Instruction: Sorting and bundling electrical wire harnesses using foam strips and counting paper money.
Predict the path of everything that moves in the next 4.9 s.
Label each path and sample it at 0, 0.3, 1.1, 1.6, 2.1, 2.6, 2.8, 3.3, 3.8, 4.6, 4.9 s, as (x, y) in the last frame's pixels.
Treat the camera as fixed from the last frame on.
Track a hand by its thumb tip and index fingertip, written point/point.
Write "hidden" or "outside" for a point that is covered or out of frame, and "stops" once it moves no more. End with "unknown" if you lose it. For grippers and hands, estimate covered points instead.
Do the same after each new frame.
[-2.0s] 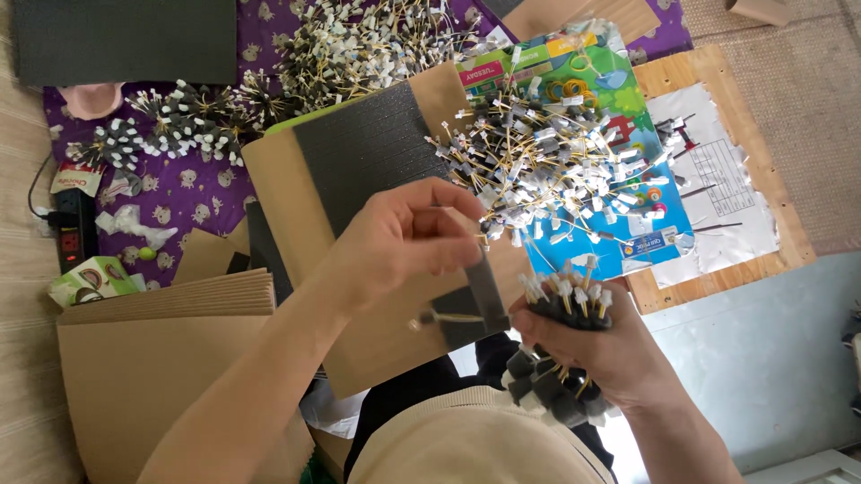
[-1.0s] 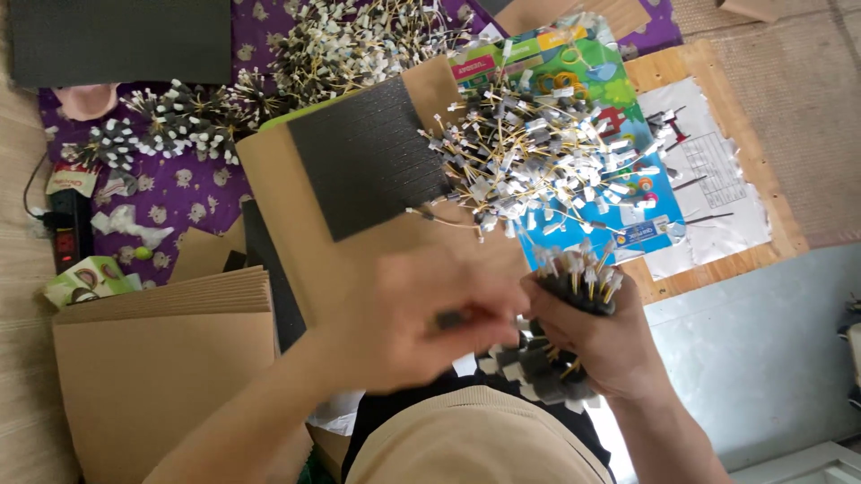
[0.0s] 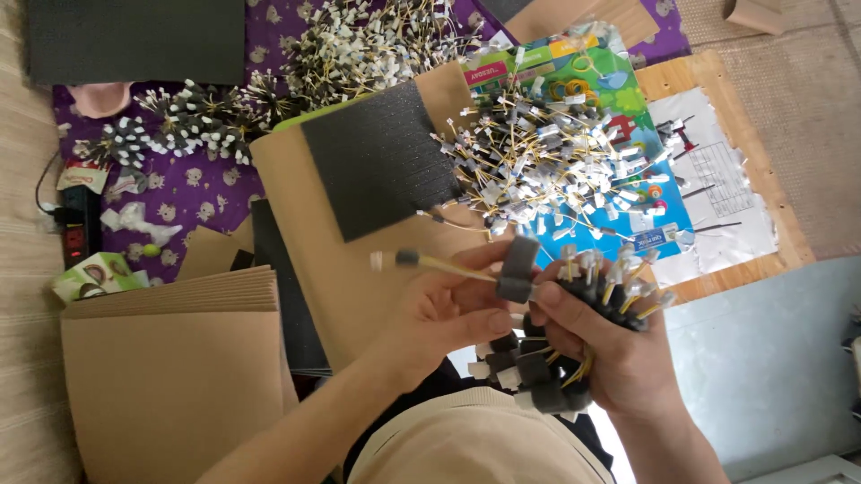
bundle of foam-wrapped wire harnesses: (576, 336) (567, 332) (574, 314) (565, 318) (560, 281) (534, 339) (529, 338) (532, 326) (547, 312) (556, 309) (555, 323)
yellow wire harness with white connectors: (460, 270) (444, 294) (493, 302) hidden hidden hidden hidden hidden hidden hidden hidden
yellow wire harness with white connectors: (463, 227) (463, 227) (463, 227) (463, 227) (478, 223) (494, 265) (505, 265) (490, 265) (473, 245) (471, 239) (458, 269)
dark gray foam strip: (517, 272) (502, 282) (516, 351) hidden hidden hidden hidden hidden hidden hidden hidden
dark gray foam strip: hidden hidden hidden hidden hidden hidden (488, 293) (436, 258) (480, 282) (495, 274) (496, 286)
left hand: (507, 321)/(510, 262) (505, 320)/(505, 254) (520, 331)/(502, 337) (501, 325)/(499, 333) (476, 246)/(469, 249) (483, 307)/(481, 270) (488, 301)/(488, 284) (437, 278)/(441, 244) (492, 277)/(482, 244) (471, 295)/(473, 284) (465, 288)/(468, 282)
right hand: (544, 289)/(540, 287) (534, 275)/(534, 287) (539, 268)/(551, 284) (541, 277)/(529, 254) (527, 259)/(534, 237) (513, 300)/(513, 301) (514, 293)/(512, 293) (509, 285)/(515, 291) (511, 286)/(525, 282) (536, 267)/(532, 274) (534, 287)/(518, 284)

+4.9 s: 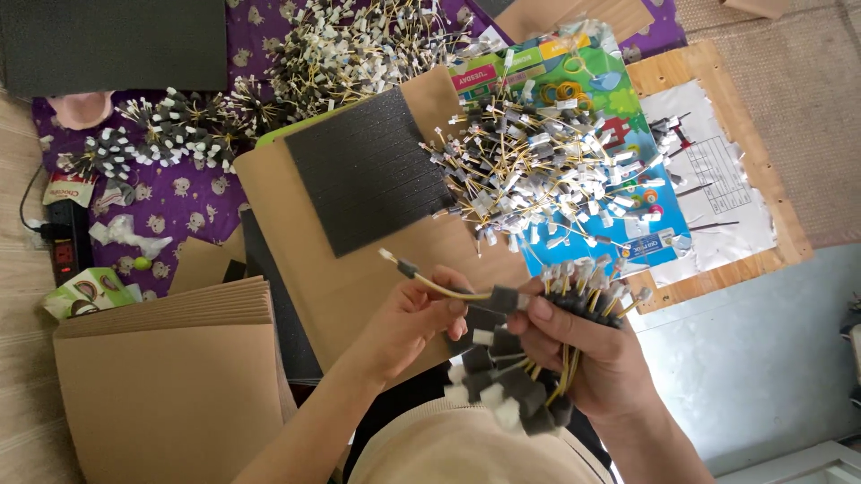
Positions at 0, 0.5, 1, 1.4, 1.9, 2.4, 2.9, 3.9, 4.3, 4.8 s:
bundle of foam-wrapped wire harnesses: (557, 344) (557, 363) (568, 338) (569, 346) (563, 353) (558, 337) (561, 345) (525, 292) (541, 305) (535, 340)
yellow wire harness with white connectors: (455, 293) (462, 347) (470, 278) (456, 283) (438, 320) (469, 268) hidden hidden hidden hidden
dark gray foam strip: (495, 304) (482, 302) (506, 288) (508, 289) (499, 310) (484, 316) hidden hidden hidden hidden
left hand: (464, 306)/(467, 298) (472, 268)/(485, 207) (520, 337)/(521, 331) (513, 340)/(516, 307) (502, 343)/(507, 282) (501, 324)/(474, 334) (535, 360)/(476, 378) (462, 259)/(457, 257) (424, 266)/(418, 270) (418, 275)/(404, 286)
right hand: (534, 307)/(517, 303) (509, 330)/(520, 337) (537, 290)/(531, 291) (541, 310)/(550, 301) (531, 310)/(533, 319) (534, 298)/(529, 303) (530, 314)/(560, 321) (491, 257)/(493, 250) (518, 270)/(514, 264) (499, 325)/(499, 318)

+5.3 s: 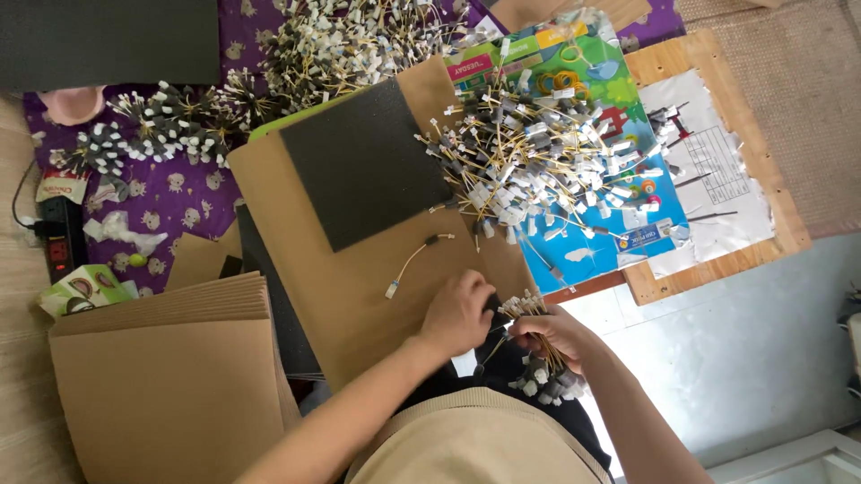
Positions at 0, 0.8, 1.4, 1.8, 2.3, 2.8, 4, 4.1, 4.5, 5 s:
bundle of foam-wrapped wire harnesses: (541, 347) (550, 323) (556, 342) (546, 349) (570, 335) (565, 378) (575, 360) (577, 355) (579, 350) (573, 355)
yellow wire harness with white connectors: (495, 350) (488, 314) (479, 271) (489, 274) (476, 329) (463, 384) (461, 284) (458, 288) (473, 275) (458, 284)
dark gray foam strip: (490, 304) (465, 336) (468, 347) (464, 351) (496, 292) (487, 338) (509, 298) (512, 302) (515, 301) (510, 295)
left hand: (491, 315)/(492, 293) (493, 297)/(470, 259) (497, 295)/(464, 271) (501, 292)/(458, 291) (467, 325)/(481, 328) (470, 289)/(490, 259) (499, 335)/(500, 229) (502, 350)/(514, 267) (507, 327)/(502, 304) (509, 303)/(520, 243)
right hand: (512, 335)/(515, 333) (519, 293)/(521, 282) (515, 310)/(531, 305) (503, 322)/(528, 332) (547, 289)/(539, 289) (532, 366)/(531, 355) (529, 330)/(542, 316) (533, 334)/(549, 314) (556, 312)/(555, 300) (543, 319)/(557, 299)

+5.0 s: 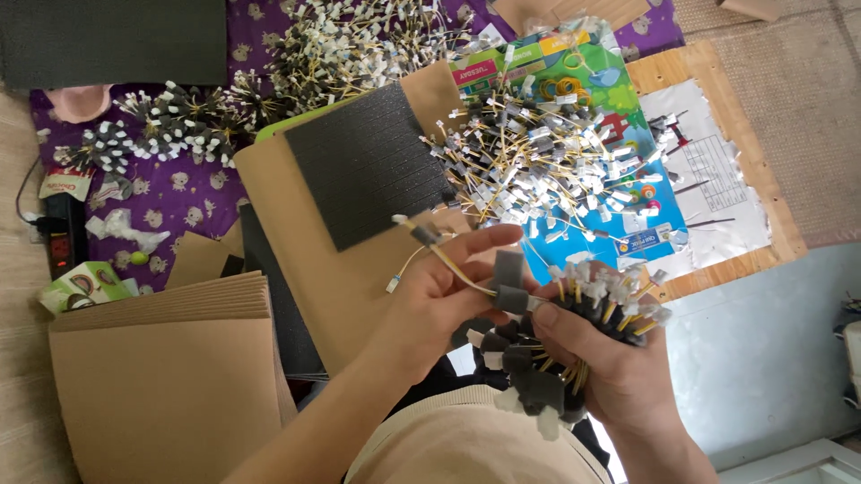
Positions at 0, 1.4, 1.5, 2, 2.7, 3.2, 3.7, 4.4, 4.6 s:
bundle of foam-wrapped wire harnesses: (572, 344) (559, 349) (563, 339) (573, 323) (557, 314) (550, 339) (545, 341) (536, 325) (541, 323)
yellow wire harness with white connectors: (460, 274) (428, 332) (435, 301) (526, 284) hidden hidden hidden hidden hidden
yellow wire harness with white connectors: (410, 258) (410, 258) (410, 258) (410, 258) (425, 253) (452, 270) (485, 291) (469, 264) (467, 240)
dark gray foam strip: (510, 285) (498, 312) (490, 314) (510, 315) hidden hidden hidden hidden hidden
dark gray foam strip: hidden hidden hidden hidden hidden hidden (486, 322) (451, 341) (460, 317)
left hand: (509, 292)/(521, 234) (510, 337)/(506, 296) (508, 332)/(499, 301) (499, 319)/(491, 343) (439, 255)/(432, 256) (487, 316)/(487, 294) (497, 332)/(503, 313) (478, 327)/(479, 265) (488, 295)/(480, 243)
right hand: (543, 309)/(556, 291) (524, 301)/(510, 295) (530, 302)/(529, 281) (573, 280)/(547, 245) (524, 263)/(525, 266) (521, 298)/(528, 303) (507, 296)/(512, 319) (505, 305)/(500, 285) (512, 307)/(515, 284)

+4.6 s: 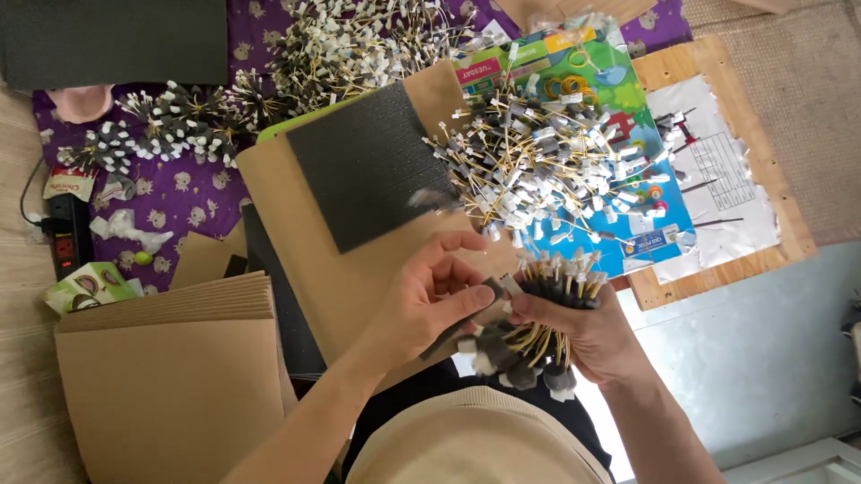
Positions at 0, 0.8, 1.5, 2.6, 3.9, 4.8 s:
bundle of foam-wrapped wire harnesses: (543, 325) (543, 335) (541, 327) (554, 355) (565, 332) (562, 314)
yellow wire harness with white connectors: (468, 242) (450, 250) (433, 284) (478, 239) (486, 237) (515, 221)
dark gray foam strip: (461, 320) (481, 301) (433, 341) (498, 303) (497, 294) (486, 270)
left hand: (489, 297)/(481, 244) (495, 285)/(476, 253) (477, 299)/(449, 269) (514, 290)/(479, 269) (514, 273)/(474, 247) (464, 293)/(481, 304)
right hand: (514, 308)/(517, 286) (514, 303)/(514, 285) (508, 321)/(505, 297) (535, 281)/(522, 297) (532, 290)/(530, 274) (535, 275)/(536, 273)

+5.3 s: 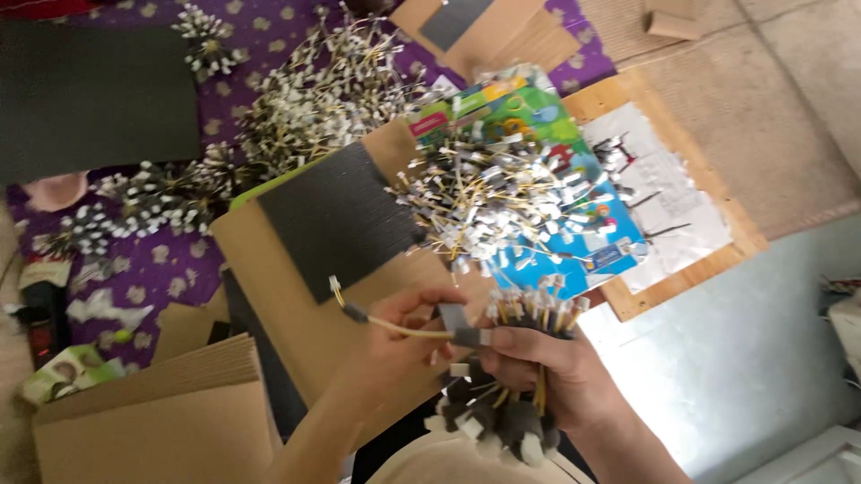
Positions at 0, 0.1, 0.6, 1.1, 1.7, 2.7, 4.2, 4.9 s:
bundle of foam-wrapped wire harnesses: (518, 370) (521, 375) (520, 382) (528, 355) (529, 363) (535, 358) (575, 346) (515, 350)
yellow wire harness with white connectors: (406, 331) (411, 352) (409, 372) (425, 293) (419, 305) (435, 379) hidden hidden
dark gray foam strip: (457, 324) (459, 328) (448, 328) (469, 323) (477, 311) (476, 332) hidden hidden
left hand: (459, 328)/(464, 304) (447, 310)/(465, 294) (440, 320)/(441, 292) (457, 358)/(465, 348) (465, 359)/(459, 329) (457, 348)/(457, 269) (467, 350)/(463, 330) (484, 363)/(481, 362)
right hand: (494, 333)/(462, 346) (500, 344)/(490, 349) (478, 360)/(488, 353) (499, 308)/(495, 324) (503, 330)/(501, 344) (504, 321)/(514, 334) (538, 320)/(556, 330) (482, 343)/(484, 343)

